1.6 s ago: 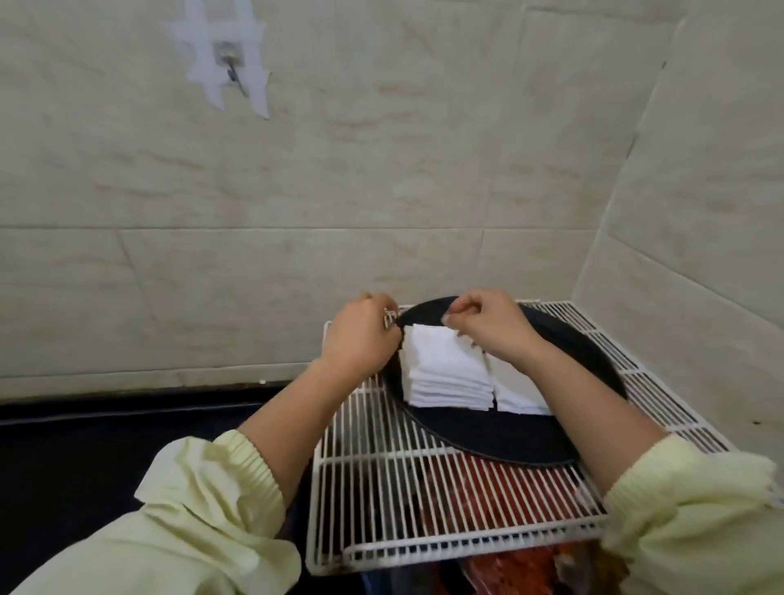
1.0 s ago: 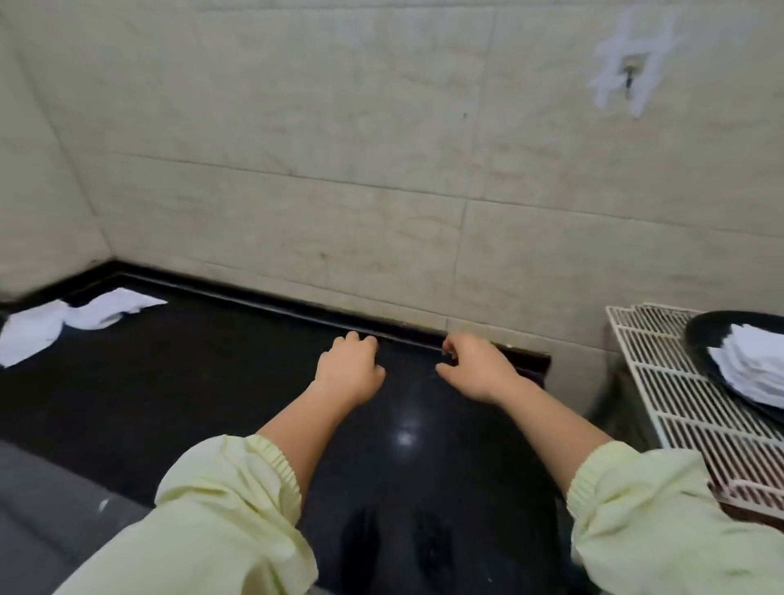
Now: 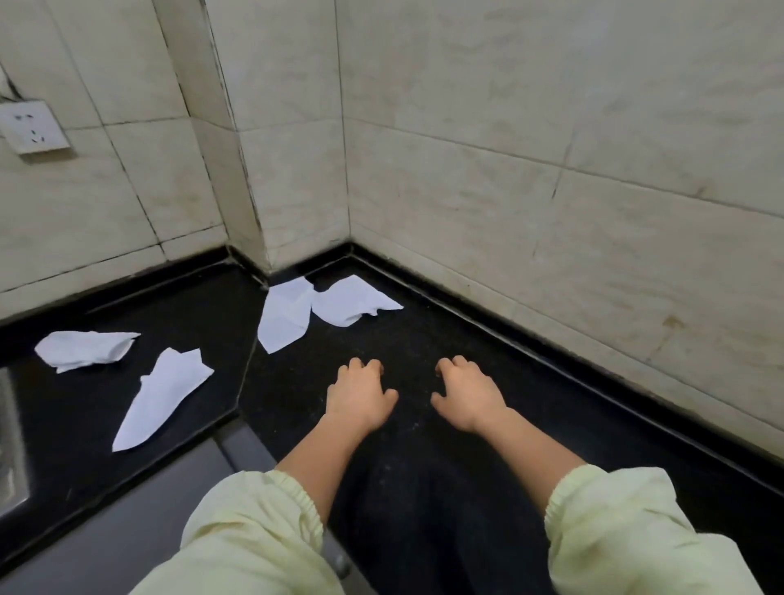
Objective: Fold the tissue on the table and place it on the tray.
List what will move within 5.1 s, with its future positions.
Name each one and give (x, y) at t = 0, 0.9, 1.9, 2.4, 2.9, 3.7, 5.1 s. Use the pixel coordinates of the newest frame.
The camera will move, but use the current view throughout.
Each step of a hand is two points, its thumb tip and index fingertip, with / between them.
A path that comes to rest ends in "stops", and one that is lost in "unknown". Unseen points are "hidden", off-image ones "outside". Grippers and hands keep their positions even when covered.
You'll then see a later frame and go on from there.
white tissue cloth: (352, 301) (352, 301) (374, 315) (418, 346) (477, 332) (444, 426) (450, 422)
left hand: (393, 386)/(379, 364) (322, 314)/(325, 302) (344, 312)/(356, 309) (396, 296)/(406, 301) (428, 286)/(435, 284) (401, 397)/(398, 403) (407, 393)/(399, 374)
right hand: (431, 391)/(438, 368) (344, 324)/(351, 312) (376, 307)/(384, 312) (446, 332)/(450, 332) (514, 319)/(511, 320) (484, 448)/(487, 451) (491, 424)/(513, 440)

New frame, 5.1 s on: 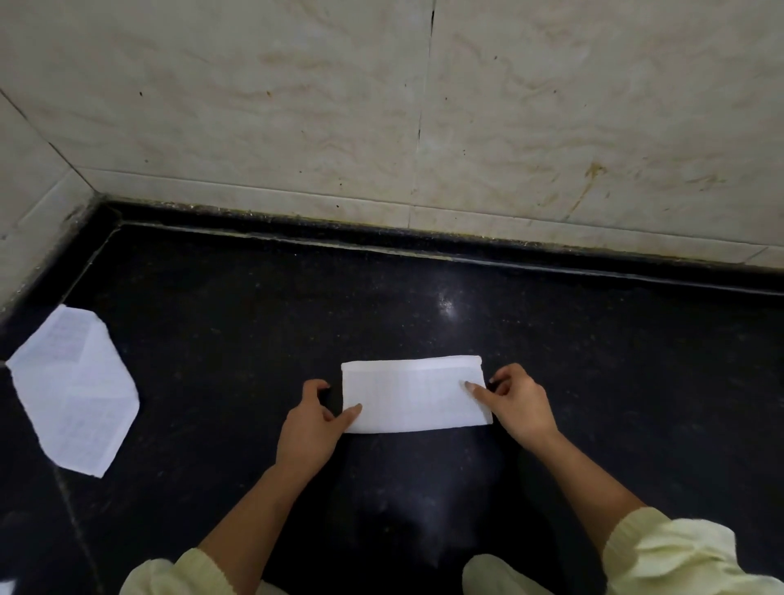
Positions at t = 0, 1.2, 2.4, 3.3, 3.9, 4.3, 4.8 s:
white tissue cloth: (414, 394) (412, 399) (370, 389) (371, 400) (421, 408) (544, 424) outside
left hand: (356, 404)/(326, 381) (351, 418)/(350, 392) (333, 407)/(343, 395) (344, 423)/(338, 396) (400, 401)/(411, 396) (505, 405)/(512, 383) outside
right hand: (468, 382)/(492, 381) (471, 384)/(475, 387) (346, 401)/(350, 408) (392, 389)/(400, 388) (444, 394)/(447, 384) (568, 428)/(563, 400) outside

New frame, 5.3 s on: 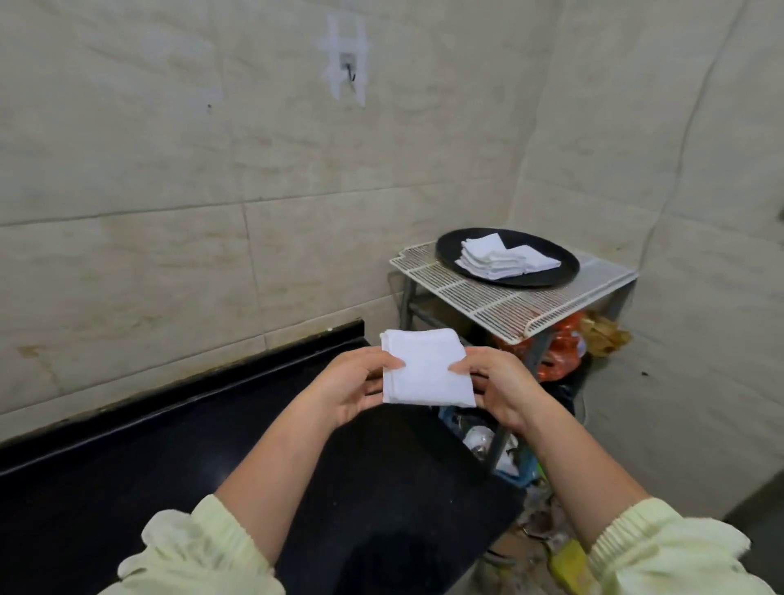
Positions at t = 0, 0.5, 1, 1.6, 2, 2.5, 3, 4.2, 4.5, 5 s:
white tissue cloth: (426, 368) (510, 258) (549, 215) (554, 235) (553, 240) (557, 237) (562, 240) hidden hidden hidden
left hand: (403, 366)/(406, 352) (486, 264)/(485, 257) (527, 223)/(523, 218) (523, 242)/(517, 238) (520, 248)/(509, 231) (524, 233)/(517, 230) (442, 270)/(429, 265) outside outside unknown
right hand: (451, 370)/(445, 355) (521, 266)/(516, 258) (546, 227)/(542, 220) (547, 244)/(540, 242) (544, 249)/(545, 245) (543, 239)/(542, 233) (466, 259)/(456, 251) outside outside unknown

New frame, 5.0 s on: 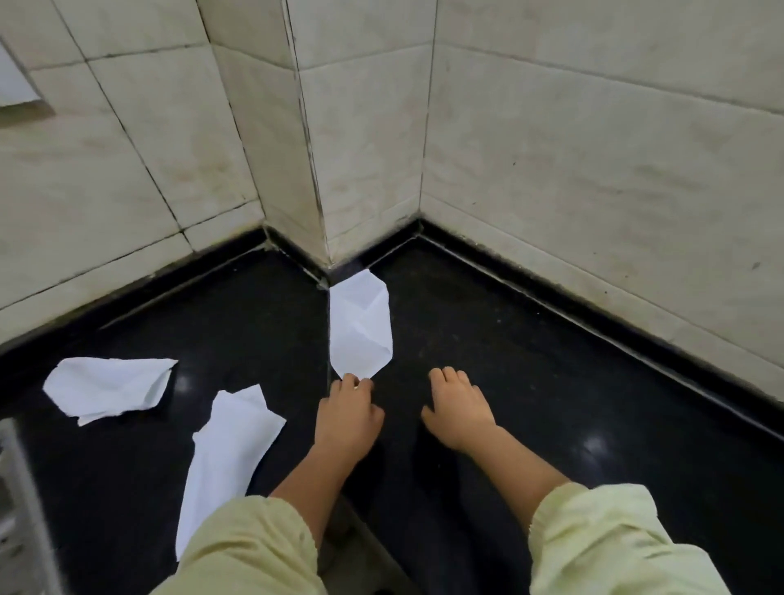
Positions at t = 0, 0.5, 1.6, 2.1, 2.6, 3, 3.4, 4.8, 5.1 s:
white tissue cloth: (360, 324) (359, 324) (445, 364) (607, 464) (562, 415) (570, 431) (593, 385) (586, 499) (581, 495)
left hand: (375, 399)/(370, 383) (359, 379)/(357, 362) (423, 317)/(421, 332) (537, 363)/(554, 375) (607, 382)/(603, 390) (587, 352)/(599, 368) (554, 311)/(581, 313) (522, 450)/(525, 459) (526, 435)/(523, 438)
right hand: (424, 401)/(429, 373) (394, 360)/(380, 339) (466, 343)/(480, 352) (622, 422)/(649, 418) (606, 443)/(604, 395) (600, 454)/(615, 463) (677, 379)/(688, 389) (671, 506)/(681, 521) (669, 495)/(667, 508)

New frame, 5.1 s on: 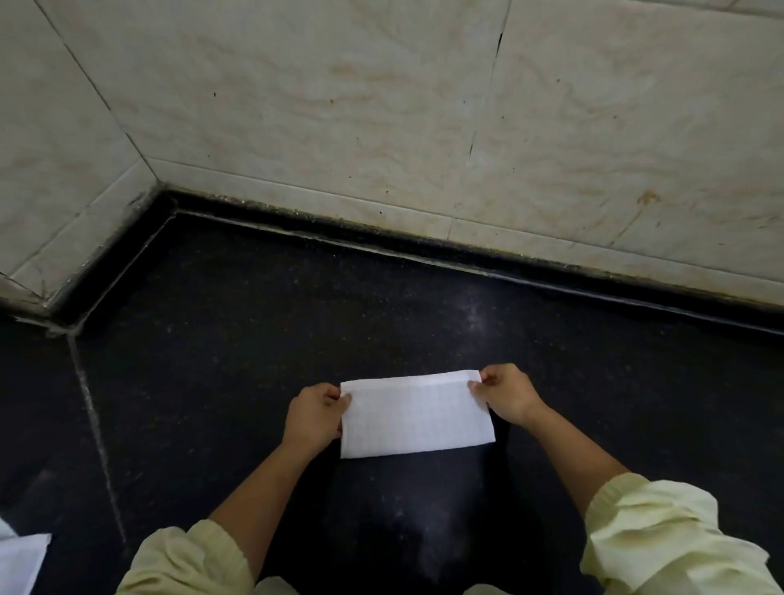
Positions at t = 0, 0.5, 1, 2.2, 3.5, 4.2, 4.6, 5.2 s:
white tissue cloth: (415, 415) (416, 413) (413, 415) (413, 416) (371, 412) (375, 416) (374, 419) (402, 412)
left hand: (346, 393)/(346, 396) (345, 392)/(331, 397) (361, 439)/(346, 431) (350, 437)/(345, 419) (343, 435)/(342, 420) (347, 427)/(336, 398) (341, 434)/(334, 404) (381, 419)/(384, 411)
right hand: (473, 382)/(476, 393) (479, 382)/(490, 379) (479, 434)/(488, 438) (483, 406)/(486, 412) (354, 422)/(353, 414) (416, 407)/(415, 407) (391, 412)/(399, 409) (418, 402)/(419, 395)

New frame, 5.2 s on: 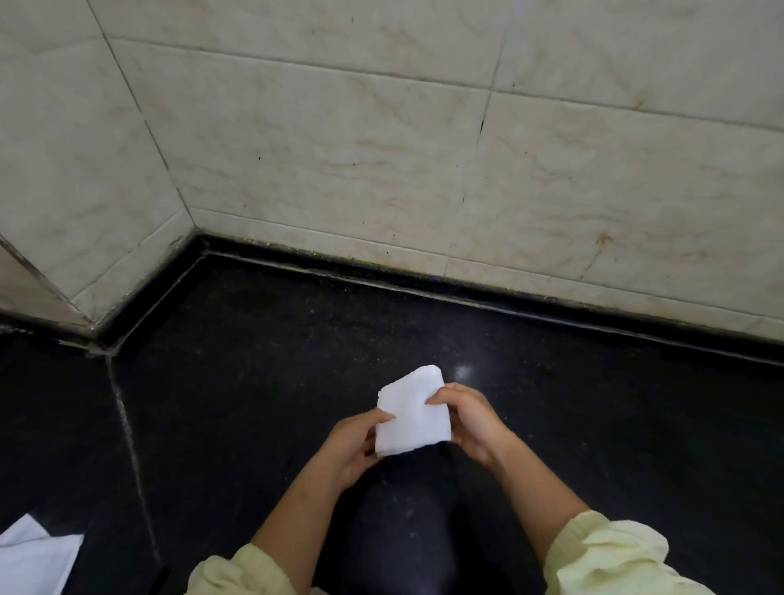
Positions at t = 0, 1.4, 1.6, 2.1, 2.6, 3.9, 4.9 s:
white tissue cloth: (413, 412) outside outside outside outside outside outside
left hand: (395, 419)/(397, 415) outside outside outside outside outside outside
right hand: (427, 401)/(428, 396) outside outside outside outside outside outside

